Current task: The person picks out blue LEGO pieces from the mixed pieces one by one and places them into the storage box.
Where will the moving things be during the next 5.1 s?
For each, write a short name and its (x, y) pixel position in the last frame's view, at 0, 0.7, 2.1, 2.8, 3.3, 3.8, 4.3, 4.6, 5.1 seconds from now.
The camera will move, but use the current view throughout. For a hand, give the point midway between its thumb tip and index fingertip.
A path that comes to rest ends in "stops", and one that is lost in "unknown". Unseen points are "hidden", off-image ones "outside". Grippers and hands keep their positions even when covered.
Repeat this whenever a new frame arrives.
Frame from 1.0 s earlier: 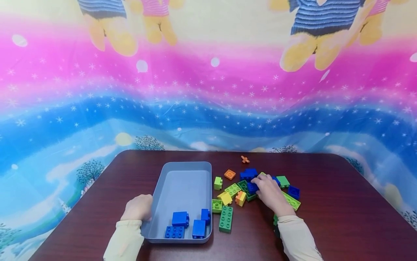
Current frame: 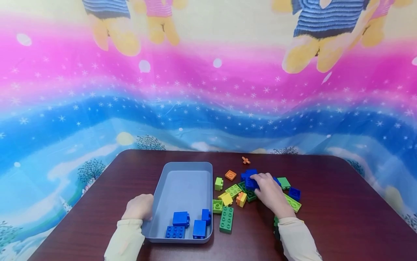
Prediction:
long blue 2x4 brick: (251, 180) (230, 179) (193, 204) (194, 207) (195, 209) (200, 209) stops
right hand: (254, 184) (231, 181) (196, 206) (197, 209) (197, 209) (210, 200) (229, 190) (247, 188) (258, 192)

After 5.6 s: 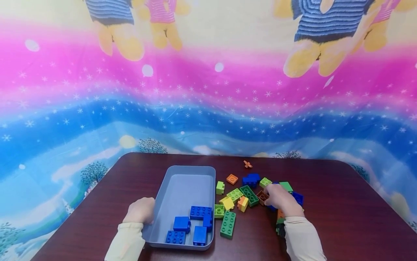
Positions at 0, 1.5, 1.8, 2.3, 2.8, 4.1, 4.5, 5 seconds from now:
small dark blue square brick: (272, 207) (276, 214) (276, 213) (275, 209) (262, 199) (202, 195) (202, 203) hidden
right hand: (267, 200) (273, 210) (275, 208) (275, 202) (259, 193) (202, 197) (201, 200) (202, 203)

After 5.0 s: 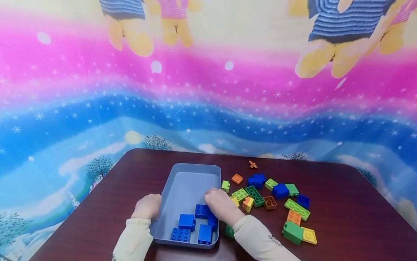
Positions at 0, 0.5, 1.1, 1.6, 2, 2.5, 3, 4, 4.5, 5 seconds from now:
right hand: (208, 202) (209, 206) (212, 199) (226, 199) (239, 195) (268, 192) (275, 192) (279, 191) stops

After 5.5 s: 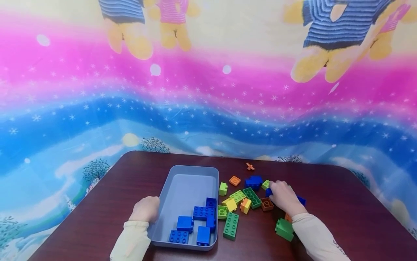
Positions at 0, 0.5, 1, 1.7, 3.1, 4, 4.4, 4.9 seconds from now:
tall blue square brick: (270, 191) (261, 184) (243, 185) (225, 184) (210, 190) stops
right hand: (272, 193) (264, 187) (245, 187) (227, 185) (211, 194) (212, 196) stops

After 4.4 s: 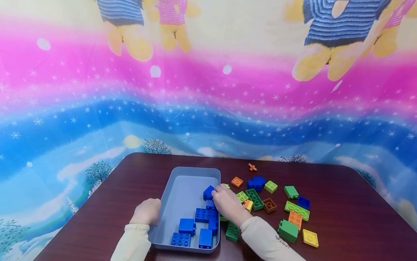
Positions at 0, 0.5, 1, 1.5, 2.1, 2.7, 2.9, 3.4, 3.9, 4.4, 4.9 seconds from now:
small dark blue square brick: (304, 203) (304, 203) (304, 203) (304, 203) (304, 203) (303, 201) (302, 201) (302, 199) (302, 199) (298, 195) (288, 194)
right hand: (215, 199) (216, 198) (226, 196) (246, 193) (273, 193) (299, 201) (301, 203) (303, 202) (305, 201) (299, 195) (289, 194)

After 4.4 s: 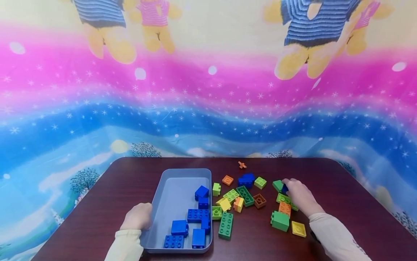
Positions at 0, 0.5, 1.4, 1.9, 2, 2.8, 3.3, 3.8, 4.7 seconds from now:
small dark blue square brick: (285, 188) (276, 188) (250, 186) (235, 188) (235, 189) (234, 190) (226, 192) (217, 200) (217, 204)
right hand: (287, 189) (277, 188) (252, 189) (235, 191) (234, 192) (233, 193) (226, 195) (217, 202) (216, 204)

